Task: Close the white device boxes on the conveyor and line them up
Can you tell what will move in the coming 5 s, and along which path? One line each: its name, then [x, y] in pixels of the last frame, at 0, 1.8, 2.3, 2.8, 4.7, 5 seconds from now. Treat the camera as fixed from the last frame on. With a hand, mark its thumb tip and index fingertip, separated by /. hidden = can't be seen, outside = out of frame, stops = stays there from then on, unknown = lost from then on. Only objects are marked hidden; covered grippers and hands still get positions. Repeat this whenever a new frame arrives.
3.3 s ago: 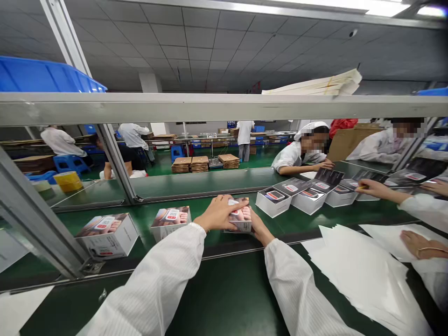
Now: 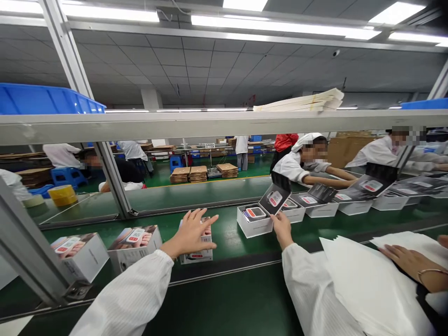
white device box: [196, 243] [138, 246] stops
white device box: [254, 220] [207, 239] [73, 255] stops
white device box: [290, 210] [290, 210] [255, 225] [243, 229] [133, 246] [133, 246]
white device box: [318, 205] [318, 205] [318, 205] [318, 205] [247, 218] [243, 227]
left hand: [215, 244]/[218, 216] [209, 246]/[215, 216] [232, 239]/[236, 217] [234, 253]/[234, 225] [238, 277]/[246, 261] [235, 237]/[238, 216]

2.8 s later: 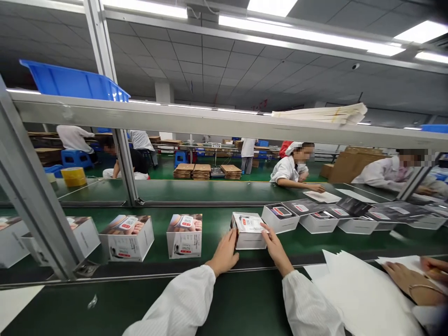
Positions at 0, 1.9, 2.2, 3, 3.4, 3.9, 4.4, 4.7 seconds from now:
white device box: [249, 231] [160, 230] stops
white device box: [280, 217] [251, 220] [247, 227] [225, 235] [218, 235] [152, 234] stops
white device box: [318, 221] [318, 221] [318, 221] [318, 221] [261, 219] [253, 218] [247, 224] [246, 225]
left hand: [235, 253]/[238, 226] [239, 277]/[248, 263] [238, 237]/[244, 218] [228, 244]/[237, 215] [219, 247]/[230, 218] [251, 244]/[258, 224] [237, 240]/[236, 215] [232, 246]/[235, 217]
right hand: [263, 229]/[261, 224] [269, 219]/[267, 219] [266, 236]/[262, 227] [242, 230]/[240, 227] [283, 219]/[285, 223] [270, 216]/[271, 212] [252, 231]/[254, 220] [253, 228]/[255, 218]

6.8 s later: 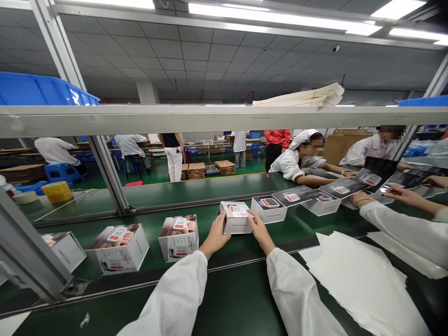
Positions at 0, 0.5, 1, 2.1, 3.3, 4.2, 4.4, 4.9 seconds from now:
white device box: [236, 217] [229, 227] [196, 239] [118, 246] stops
white device box: [269, 208] [269, 208] [269, 208] [235, 219] [188, 235] [138, 249] stops
white device box: [320, 202] [320, 202] [320, 202] [320, 202] [273, 208] [248, 225] [247, 226] [208, 233]
left hand: [228, 235]/[228, 210] [222, 239]/[228, 207] [203, 245]/[209, 213] [232, 237]/[226, 211] [181, 246]/[196, 215] [243, 238]/[243, 212] [240, 242]/[238, 215] [214, 242]/[222, 208]
right hand: [249, 215]/[247, 211] [240, 212]/[234, 219] [259, 215]/[259, 214] [247, 217]/[245, 213] [288, 201]/[288, 205] [265, 227]/[262, 220] [259, 224]/[258, 218] unknown

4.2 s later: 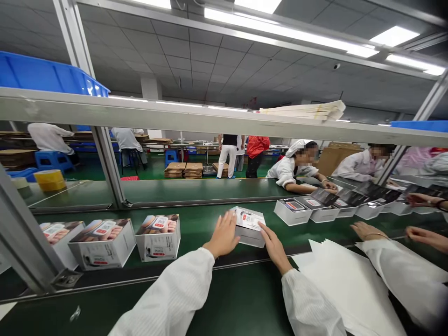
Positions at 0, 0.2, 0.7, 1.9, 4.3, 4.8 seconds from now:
white device box: [248, 227] [246, 228] [210, 234] [87, 235] stops
white device box: [293, 211] [293, 211] [293, 211] [293, 211] [213, 227] [173, 233]
left hand: [239, 240]/[241, 214] [236, 243]/[235, 217] [212, 242]/[221, 209] [237, 317]/[242, 283] [214, 239]/[225, 212] [181, 241]/[192, 213]

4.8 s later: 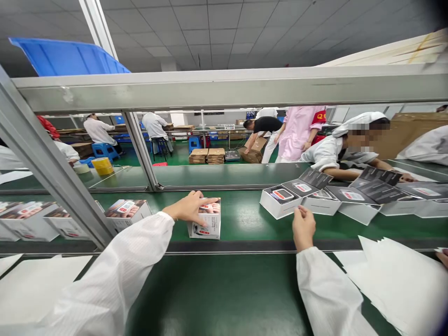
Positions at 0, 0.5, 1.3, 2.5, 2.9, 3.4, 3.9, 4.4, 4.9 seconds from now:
white device box: [206, 219] [179, 218] [127, 213] [127, 213] [127, 213] [127, 213] [127, 213] [127, 213] hidden
white device box: [280, 201] [272, 202] [259, 203] [195, 219] [179, 217] stops
white device box: [321, 201] [321, 201] [321, 201] [281, 199] [273, 207] [268, 213] [206, 216] [189, 218] [189, 218]
white device box: [357, 205] [357, 205] [357, 205] [357, 205] [357, 205] [357, 205] [285, 206] [279, 211] [275, 212]
left hand: [211, 223]/[220, 197] [176, 226]/[186, 199] [241, 209]/[248, 189] [186, 228]/[197, 198] [251, 221]/[252, 198] [242, 225]/[254, 197] [199, 223]/[211, 196] [218, 226]/[223, 193] [253, 235]/[251, 205]

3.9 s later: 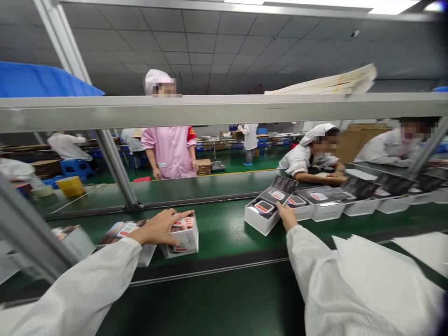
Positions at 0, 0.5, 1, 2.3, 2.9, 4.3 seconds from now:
white device box: [181, 234] [157, 240] stops
white device box: [262, 215] [252, 221] [245, 223] [152, 236] stops
white device box: [299, 207] [299, 207] [299, 207] [246, 214] [239, 214] [154, 239]
white device box: [327, 205] [327, 205] [327, 205] [327, 205] [327, 205] [246, 214]
left hand: [180, 242]/[193, 211] [200, 243]/[204, 207] [238, 248]/[234, 216] [212, 225]/[214, 205] [227, 229]/[227, 207] [153, 244]/[166, 216]
right hand: [281, 200]/[279, 204] [270, 218]/[271, 209] [255, 219]/[254, 214] [258, 213]/[270, 212] [242, 220]/[245, 213] [265, 211]/[262, 204]

